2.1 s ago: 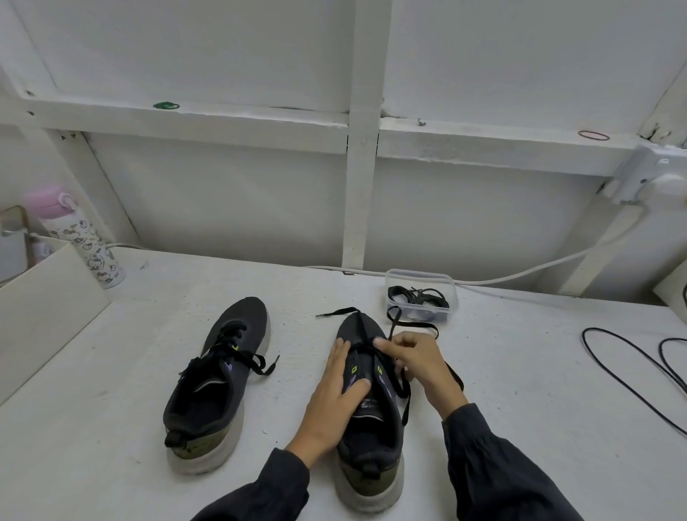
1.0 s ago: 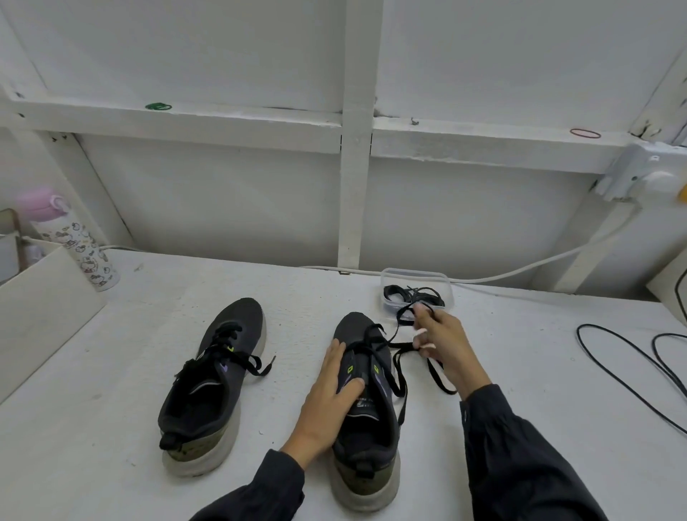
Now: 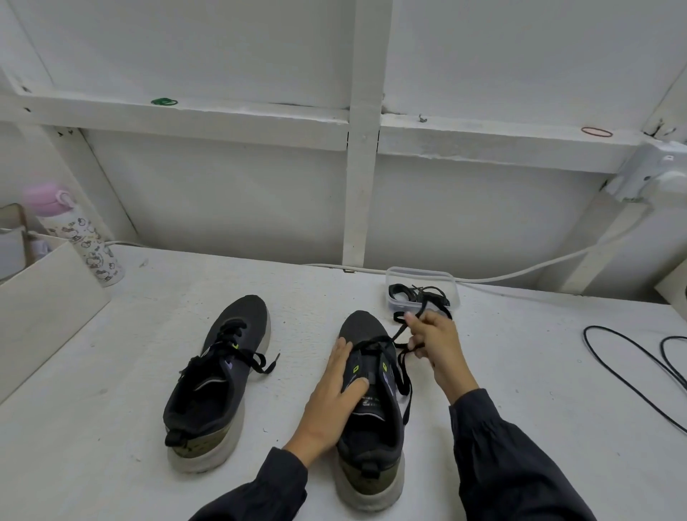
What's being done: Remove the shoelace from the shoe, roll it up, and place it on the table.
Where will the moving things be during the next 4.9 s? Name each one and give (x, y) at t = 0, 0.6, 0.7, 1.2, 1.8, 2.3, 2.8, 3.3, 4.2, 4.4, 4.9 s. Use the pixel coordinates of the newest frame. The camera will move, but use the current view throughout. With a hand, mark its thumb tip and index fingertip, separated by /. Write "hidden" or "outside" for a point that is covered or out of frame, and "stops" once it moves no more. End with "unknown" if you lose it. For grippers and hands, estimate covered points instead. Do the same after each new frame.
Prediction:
left hand: (367, 377)/(350, 339) (367, 378)/(350, 337) (370, 377)/(352, 336) (370, 341)/(366, 349) (375, 343)/(375, 349) (374, 352)/(376, 355) (376, 346)/(380, 352) (347, 336)/(353, 325) (345, 315)/(341, 319) (356, 339)/(349, 344) (352, 323)/(343, 335)
right hand: (404, 316)/(417, 330) (383, 335)/(388, 348) (382, 334)/(387, 347) (384, 349)/(381, 349) (387, 344)/(385, 349) (387, 342)/(389, 351) (386, 346)/(387, 354) (404, 333)/(414, 363) (371, 369)/(376, 339) stops

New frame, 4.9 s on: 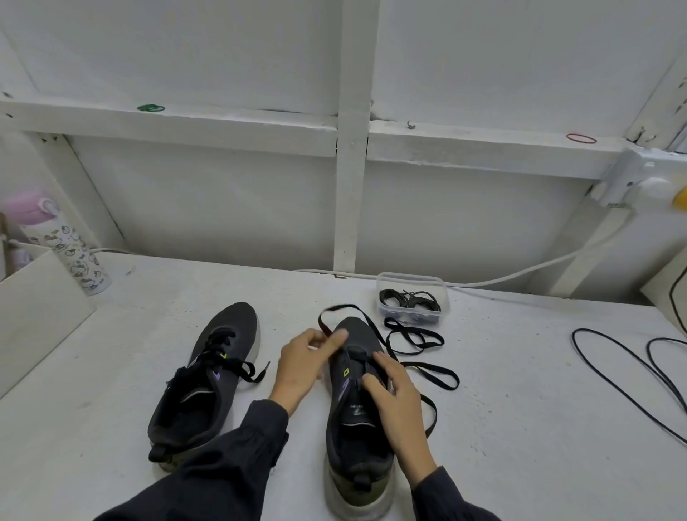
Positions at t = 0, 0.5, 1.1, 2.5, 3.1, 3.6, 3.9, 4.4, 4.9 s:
black shoelace: (389, 344) (369, 342) (357, 340) (361, 342) (357, 340) (343, 335) (325, 323) (325, 325) (330, 331)
left hand: (342, 330)/(334, 342) (314, 308)/(310, 319) (309, 306)/(304, 309) (351, 346)/(334, 356) (342, 338)/(329, 350) (347, 341)/(332, 353) (310, 302)/(306, 312) (334, 330)/(330, 338) (341, 350)/(338, 350)
right hand: (364, 378)/(368, 349) (360, 375)/(369, 351) (362, 377)/(372, 351) (366, 374)/(373, 350) (364, 375)/(372, 350) (364, 374)/(372, 350) (364, 374)/(372, 350) (363, 377)/(373, 352) (353, 353)/(348, 349)

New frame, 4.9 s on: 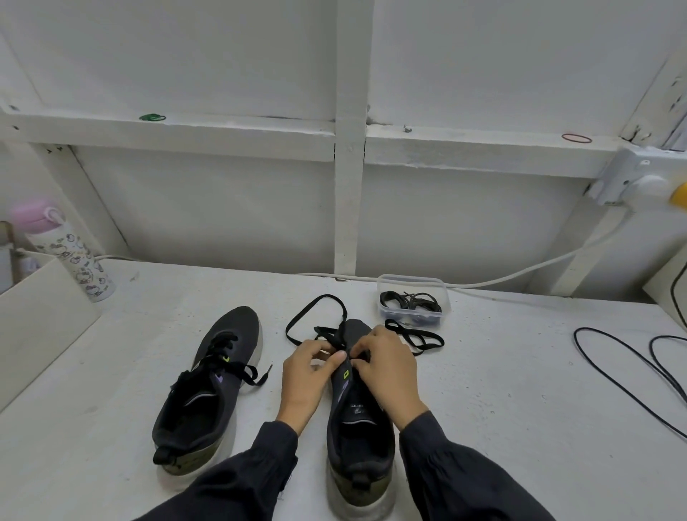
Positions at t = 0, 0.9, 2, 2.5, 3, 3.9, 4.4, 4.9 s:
black shoelace: (331, 333) (329, 332) (327, 332) (328, 323) (333, 345) (339, 345) (314, 319) (335, 359)
left hand: (343, 352)/(339, 352) (330, 348)/(326, 358) (325, 337)/(332, 351) (321, 332)/(309, 303) (355, 345)/(384, 335) (362, 326)/(387, 331) (311, 267)/(355, 275) (351, 329)/(383, 341)
right hand: (354, 355)/(349, 351) (353, 355)/(340, 347) (336, 344)/(337, 346) (335, 319)/(337, 325) (341, 309)/(350, 318) (341, 308)/(348, 314) (334, 354)/(333, 370) (339, 312)/(356, 326)

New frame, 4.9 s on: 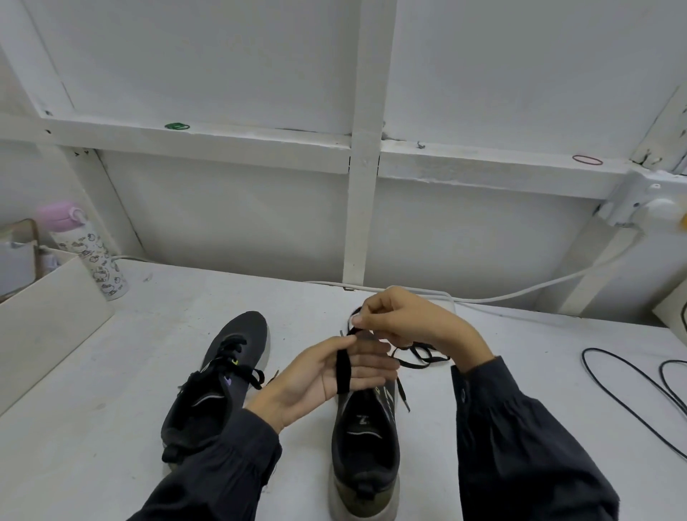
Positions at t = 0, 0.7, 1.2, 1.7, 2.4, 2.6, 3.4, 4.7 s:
black shoelace: (343, 366) (350, 366) (344, 370) (355, 377) (354, 348) (372, 357) (371, 361) (347, 337)
left hand: (360, 337)/(391, 351) (371, 328)/(411, 347) (359, 346)/(392, 353) (376, 348)/(417, 368) (371, 302)/(412, 338) (399, 355)/(421, 376) (405, 365)/(426, 387) (336, 285)/(400, 328)
right hand: (349, 320)/(366, 334) (357, 360)/(354, 367) (362, 348)/(355, 354) (358, 374)/(366, 385) (353, 376)/(355, 382) (353, 340)/(386, 356) (373, 376)/(372, 382) (354, 384)/(352, 409)

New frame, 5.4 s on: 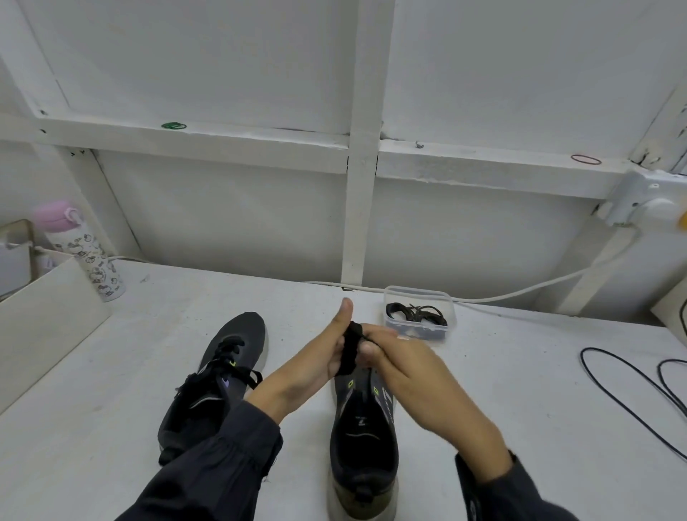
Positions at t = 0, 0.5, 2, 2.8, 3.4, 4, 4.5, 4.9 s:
black shoelace: (350, 347) (359, 342) (362, 352) (362, 386) (374, 361) (399, 362) (467, 362) (492, 370)
left hand: (353, 303)/(396, 340) (351, 297)/(401, 317) (358, 307)/(408, 328) (374, 322)/(408, 411) (386, 330)/(383, 381) (412, 331)/(387, 370) (478, 318)/(469, 351) (489, 361)/(477, 366)
right hand: (359, 343)/(349, 348) (384, 339)/(371, 328) (352, 371)/(369, 344) (368, 376)/(357, 368) (358, 354)/(372, 350) (391, 347)/(394, 351) (459, 340)/(457, 354) (485, 359)/(493, 369)

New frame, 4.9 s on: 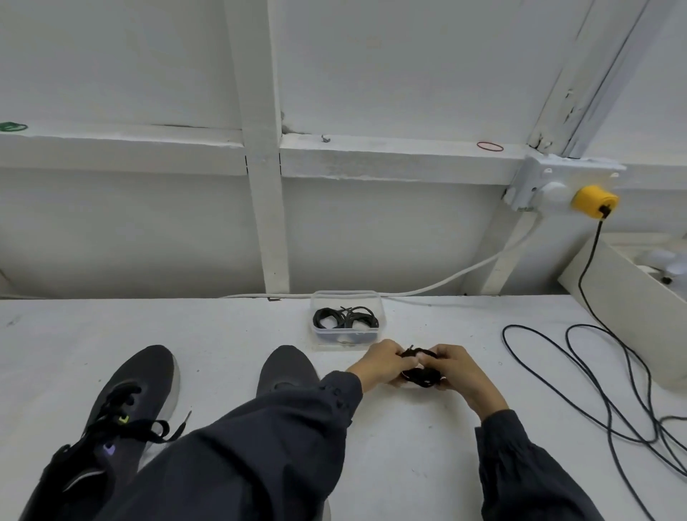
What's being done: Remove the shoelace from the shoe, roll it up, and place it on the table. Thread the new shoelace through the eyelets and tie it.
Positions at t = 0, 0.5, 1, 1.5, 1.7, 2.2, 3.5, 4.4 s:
dark grey sneaker: (290, 378) (290, 378) (293, 450) (286, 455) (262, 454) stops
black shoelace: (120, 426) (120, 426) (120, 426) (120, 426) (120, 426) (105, 428) (107, 418) (98, 427)
left hand: (418, 358)/(407, 366) (417, 350)/(403, 348) (266, 408)/(265, 398) (237, 418)/(243, 386) (87, 422)/(106, 399) (67, 440)/(82, 430) (66, 438)/(79, 418) (72, 443)/(70, 430)
right hand: (415, 356)/(423, 365) (418, 355)/(431, 340) (295, 417)/(303, 395) (285, 407)/(306, 362) (189, 411)/(193, 366) (120, 426)/(102, 428) (122, 424)/(102, 405) (84, 450)/(91, 439)

